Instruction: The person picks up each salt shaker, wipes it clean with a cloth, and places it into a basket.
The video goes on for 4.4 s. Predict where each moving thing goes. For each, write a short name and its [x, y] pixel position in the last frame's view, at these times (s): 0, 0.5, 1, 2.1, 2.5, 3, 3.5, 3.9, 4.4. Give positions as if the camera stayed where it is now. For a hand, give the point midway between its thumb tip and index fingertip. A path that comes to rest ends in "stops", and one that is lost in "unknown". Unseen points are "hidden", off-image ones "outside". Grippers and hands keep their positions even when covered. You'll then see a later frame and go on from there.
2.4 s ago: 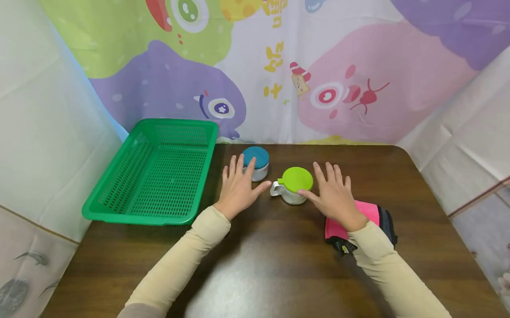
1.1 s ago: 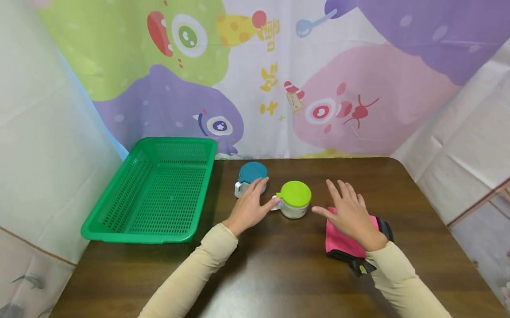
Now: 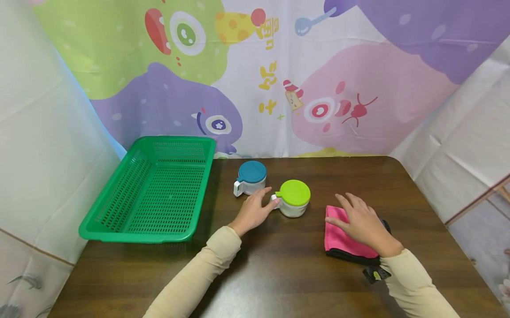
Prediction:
left hand: [271, 192] [274, 196] [273, 197] [271, 196] [272, 197] [276, 202] [280, 204] stops
right hand: [325, 204] [329, 213] [333, 224] [332, 229] [332, 230] [332, 229] [332, 228] [334, 229] [333, 224]

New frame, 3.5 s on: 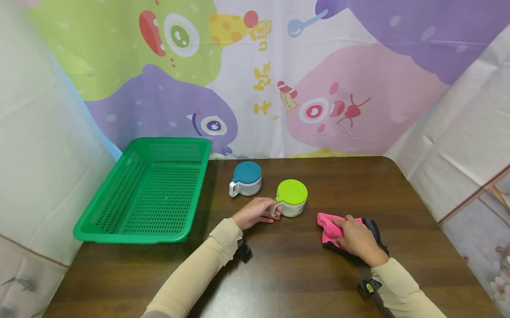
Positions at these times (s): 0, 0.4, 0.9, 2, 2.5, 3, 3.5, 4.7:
green-lidded salt shaker: [291, 198] [291, 199] [291, 198] [289, 197] [285, 193] [283, 192] [284, 189] [288, 188]
pink and black cloth: [343, 234] [342, 234] [339, 232] [336, 229] [332, 227] [329, 226] [327, 223] [312, 220]
right hand: [327, 228] [329, 228] [328, 223] [326, 215] [322, 212] [322, 210] [320, 208] [305, 202]

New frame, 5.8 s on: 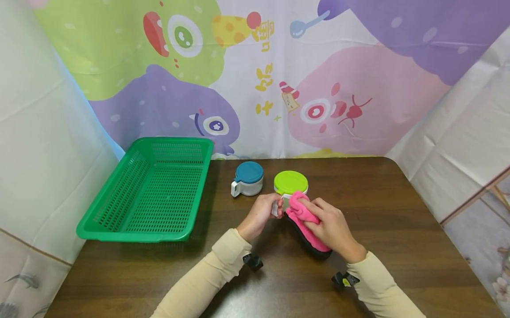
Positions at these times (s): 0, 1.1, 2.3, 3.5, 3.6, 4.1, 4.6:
pink and black cloth: [305, 222] [314, 214] [316, 211] [306, 216] [306, 216] [305, 218] [310, 214]
right hand: [296, 209] [309, 199] [311, 192] [300, 201] [299, 202] [296, 209] [305, 199]

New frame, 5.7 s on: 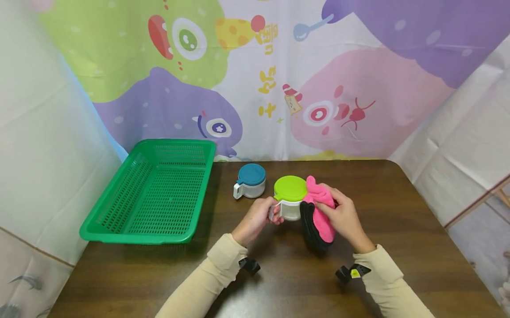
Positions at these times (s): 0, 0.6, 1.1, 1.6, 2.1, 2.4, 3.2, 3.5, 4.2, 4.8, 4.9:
green-lidded salt shaker: [290, 196] [291, 202] [288, 198] [284, 196] [285, 199] [288, 203] [293, 215] [293, 211] [290, 218] [292, 213] [292, 213]
pink and black cloth: [318, 214] [323, 214] [312, 216] [305, 219] [310, 219] [317, 220] [324, 223] [323, 220] [321, 224] stops
left hand: [273, 205] [270, 208] [270, 205] [270, 206] [268, 208] [267, 211] [266, 216] [268, 213] [263, 220] [263, 213] [264, 212]
right hand: [311, 193] [314, 191] [307, 194] [300, 198] [305, 196] [309, 196] [313, 200] [315, 198] [311, 202] stops

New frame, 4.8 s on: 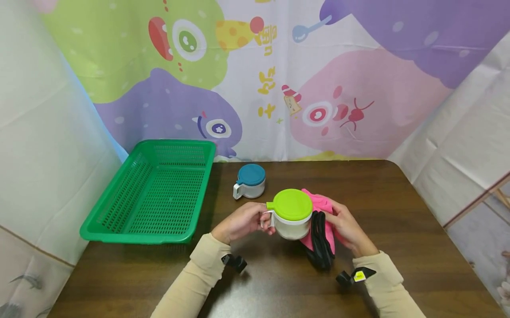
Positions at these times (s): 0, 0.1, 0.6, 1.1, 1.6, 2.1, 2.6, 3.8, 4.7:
green-lidded salt shaker: [292, 213] [292, 213] [290, 214] [289, 214] [289, 209] [291, 211] [290, 210] [290, 224] [293, 242]
pink and black cloth: [320, 228] [320, 228] [317, 228] [319, 225] [317, 228] [317, 229] [316, 226] [322, 220] [311, 218]
left hand: [263, 212] [263, 212] [262, 210] [260, 210] [260, 207] [264, 210] [262, 208] [258, 215] [261, 223]
right hand: [310, 203] [310, 203] [309, 204] [308, 202] [309, 204] [309, 204] [309, 202] [309, 201] [293, 207]

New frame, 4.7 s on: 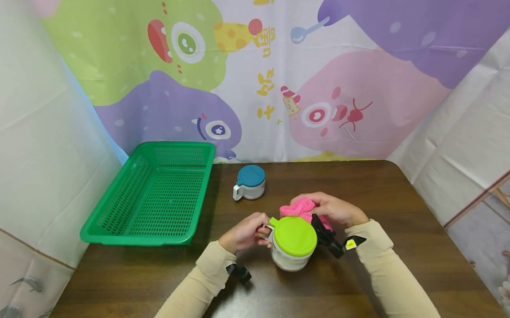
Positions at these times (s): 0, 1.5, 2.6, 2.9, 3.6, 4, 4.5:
green-lidded salt shaker: [293, 243] [286, 212] [284, 203] [284, 204] [285, 206] [284, 208] [281, 207]
left hand: [261, 223] [255, 207] [257, 202] [257, 203] [260, 205] [258, 205] [255, 203]
right hand: [293, 208] [299, 192] [299, 193] [299, 194] [300, 196] [299, 195] [303, 193]

